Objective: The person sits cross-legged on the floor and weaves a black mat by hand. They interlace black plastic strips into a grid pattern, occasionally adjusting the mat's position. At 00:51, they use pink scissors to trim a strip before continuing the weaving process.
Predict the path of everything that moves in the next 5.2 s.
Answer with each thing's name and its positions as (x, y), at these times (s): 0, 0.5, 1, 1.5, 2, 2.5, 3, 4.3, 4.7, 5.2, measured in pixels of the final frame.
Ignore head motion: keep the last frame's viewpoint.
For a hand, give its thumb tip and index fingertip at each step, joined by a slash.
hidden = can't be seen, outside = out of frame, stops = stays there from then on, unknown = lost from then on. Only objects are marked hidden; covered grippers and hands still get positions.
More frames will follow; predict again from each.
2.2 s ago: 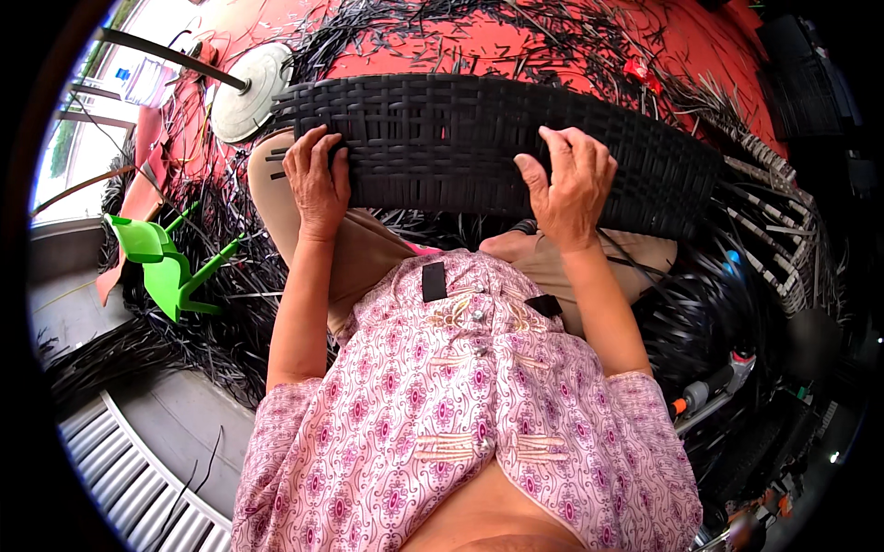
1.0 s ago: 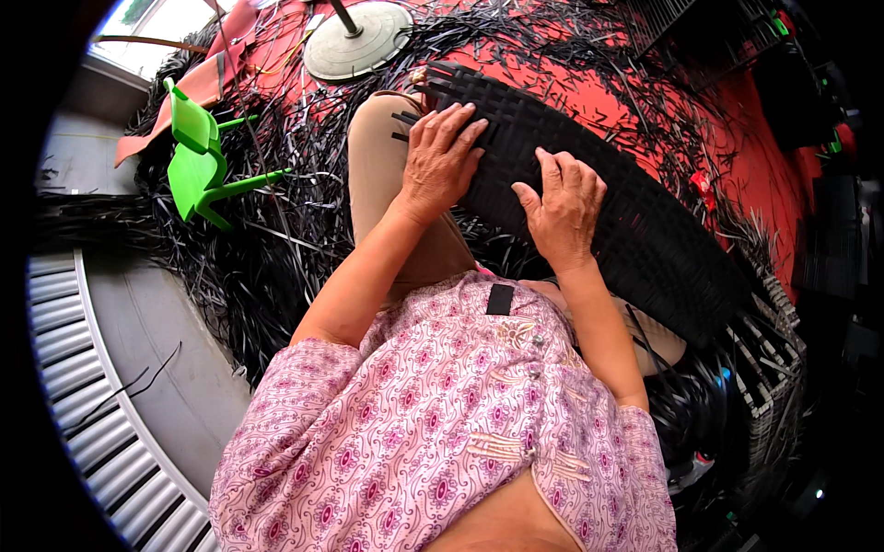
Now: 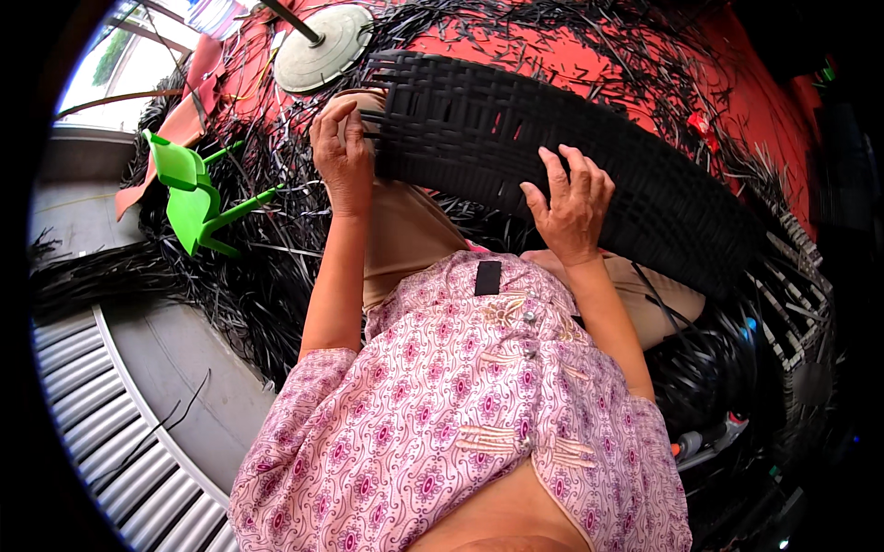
black woven mat: (564, 155) (594, 173) (598, 171) (612, 168) (578, 143) (572, 144) (554, 136) (535, 104) (537, 111) (539, 119)
left hand: (346, 114)/(349, 104) (375, 109)/(372, 98) (385, 108)/(369, 94) (384, 76)/(382, 82) (359, 9)/(359, 16) (357, 16)/(350, 20) (324, 52)/(312, 50) (328, 323)/(324, 325) (310, 319)/(308, 322) (293, 312)/(294, 318)
right hand: (529, 184)/(547, 152) (581, 206)/(613, 180) (661, 223)/(691, 212) (749, 233)/(739, 232) (723, 263)/(701, 236) (724, 287)/(714, 269) (716, 290)/(728, 284) (628, 168)/(642, 156) (628, 183)/(640, 172) (628, 193)/(637, 181)

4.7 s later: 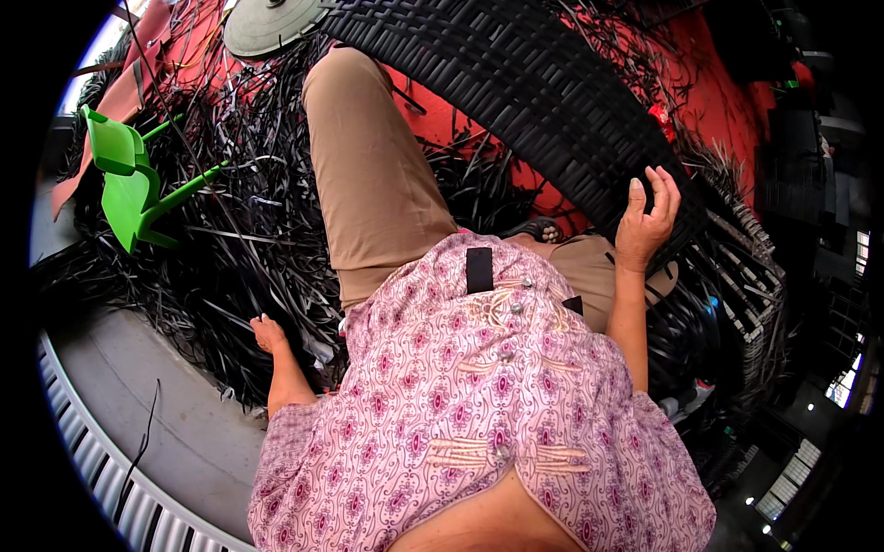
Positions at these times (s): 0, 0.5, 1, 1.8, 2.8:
black woven mat: (539, 94) (537, 102) (543, 102) (527, 71) (540, 94)
long black plastic strip: hidden hidden hidden (242, 287) (253, 216)
left hand: (264, 314)/(261, 318) (245, 309)/(246, 316) (255, 298)/(254, 306) (243, 296)/(245, 296) (261, 231)/(279, 236)
right hand: (637, 180)/(648, 171) (633, 188)/(642, 178) (630, 191)/(639, 182) (626, 187)/(636, 179) (619, 189)/(627, 177)

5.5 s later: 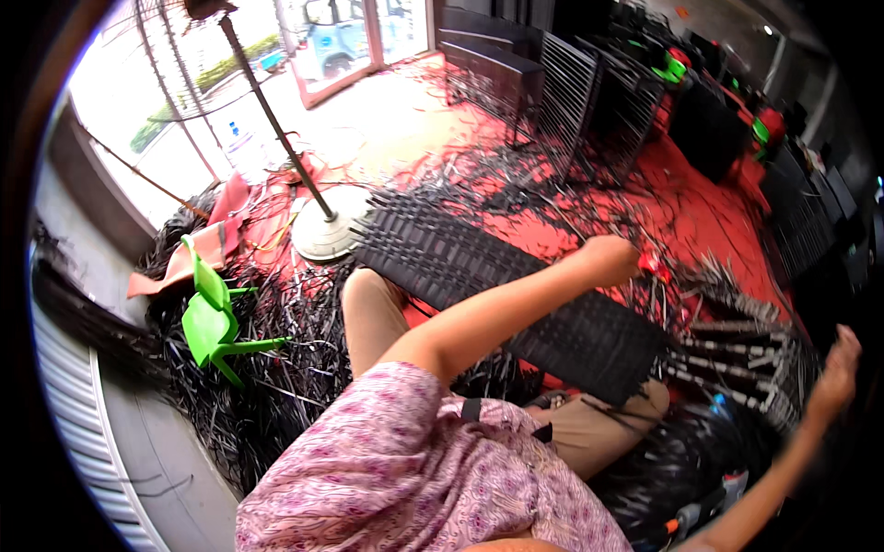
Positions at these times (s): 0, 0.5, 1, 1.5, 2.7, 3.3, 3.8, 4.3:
long black plastic strip: hidden (606, 363) (581, 398) (565, 335) (617, 413) (616, 404) (561, 399) (558, 399)
left hand: (633, 275)/(631, 269) (579, 393)/(600, 359) (558, 392)/(554, 387) (530, 351)/(534, 356) (562, 397)/(557, 397) (579, 416)/(578, 412) (531, 369)/(536, 367) (551, 366)/(566, 376)
right hand: (808, 338)/(806, 314) (610, 372)/(607, 360) (607, 411)/(603, 394) (596, 284)/(598, 279) (701, 386)/(701, 371) (577, 403)/(571, 396) (576, 418)/(577, 419) (568, 409)/(569, 408)

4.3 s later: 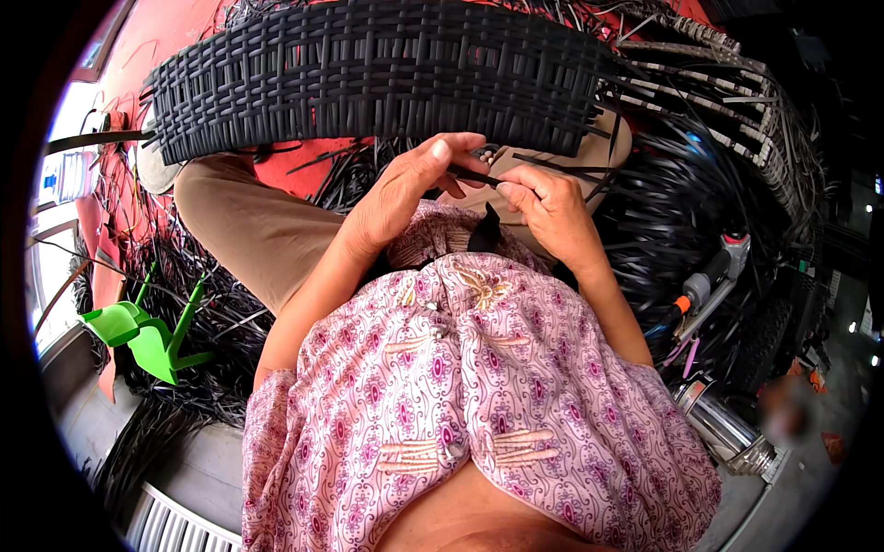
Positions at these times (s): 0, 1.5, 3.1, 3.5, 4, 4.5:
long black plastic strip: (481, 178) (620, 223) (556, 222) (543, 216) (553, 206) (557, 204)
pink scissors: (687, 349) (687, 349) (618, 197) (630, 205) (587, 205) (582, 207)
left hand: (445, 140)/(479, 141) (602, 137)/(606, 158) (573, 161)/(578, 183) (571, 158)/(577, 177) (578, 174)/(585, 186) (578, 179)/(585, 193)
right hand: (502, 186)/(504, 181) (723, 276)/(728, 270) (591, 228)/(599, 192) (598, 232)/(621, 164) (574, 239)/(581, 184) (575, 243)/(584, 192)

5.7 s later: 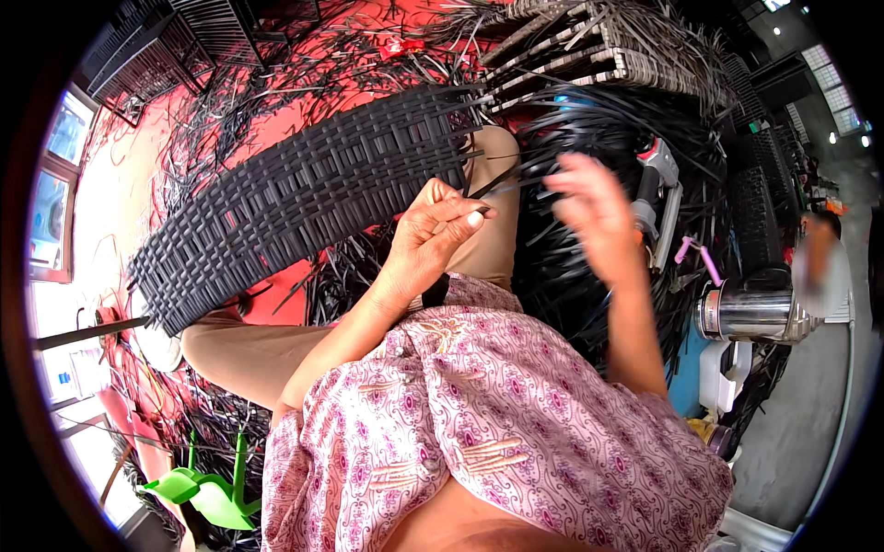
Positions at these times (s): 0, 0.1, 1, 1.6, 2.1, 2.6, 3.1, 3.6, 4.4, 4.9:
black woven mat: (304, 190) (304, 190) (304, 190) (286, 216) (269, 241) (267, 241) (272, 240) stops
long black plastic strip: (495, 185) (494, 176) (430, 140) (444, 79) (428, 123) (410, 182) (390, 257) (395, 251) (394, 204) (390, 207)
left hand: (479, 220)/(489, 213) (466, 214)/(476, 205) (364, 211)/(383, 222) (292, 251)/(315, 250) (254, 287)/(273, 285) (248, 290)/(266, 288) (332, 275)/(333, 262) (380, 246)/(382, 245) (382, 205)/(371, 206) (379, 208)/(371, 211)
right hand: (564, 208)/(559, 185) (472, 234)/(466, 196) (491, 50)/(493, 50) (422, 89)/(422, 93) (423, 62)/(417, 65) unknown

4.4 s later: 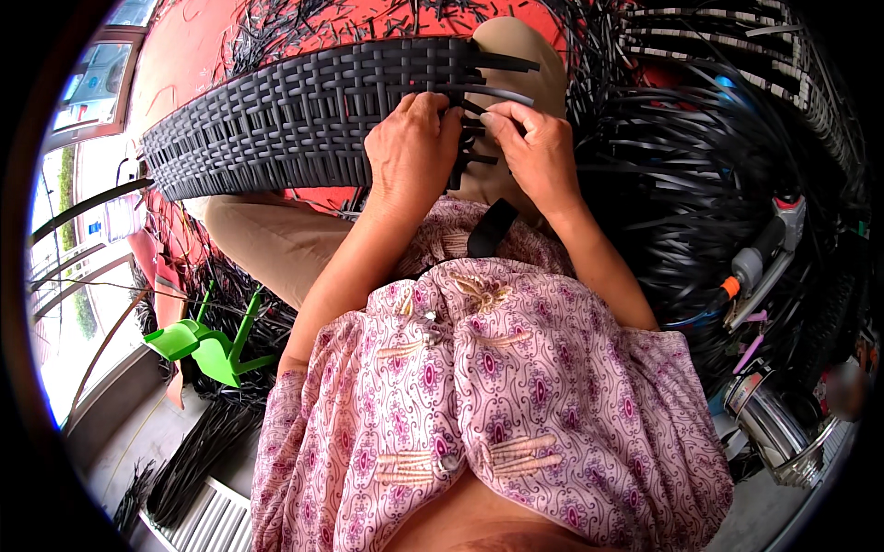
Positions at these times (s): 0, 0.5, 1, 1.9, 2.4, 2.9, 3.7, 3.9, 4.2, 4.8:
black woven mat: (311, 119) (310, 118) (304, 121) (287, 131) stops
long black plastic strip: (474, 113) (468, 116) (462, 116) (406, 134) (407, 164) (435, 119) (422, 118) (419, 116) (390, 122) (376, 102)
left hand: (456, 111)/(442, 107) (452, 113)/(441, 114) (448, 117)/(442, 109) (352, 165)/(347, 161) (381, 171)/(377, 165) (416, 111)/(404, 102) (407, 114)/(402, 99) (403, 115)/(401, 106) (371, 118)/(367, 118) (368, 110)/(358, 107)
right hand: (488, 116)/(492, 114) (482, 117)/(489, 114) (475, 115)/(476, 115) (444, 169)/(451, 157) (419, 185)/(430, 164) (446, 119)/(456, 121) (426, 114)/(440, 119) (423, 115)/(440, 118) (408, 116)/(422, 103) (379, 106)/(388, 99)

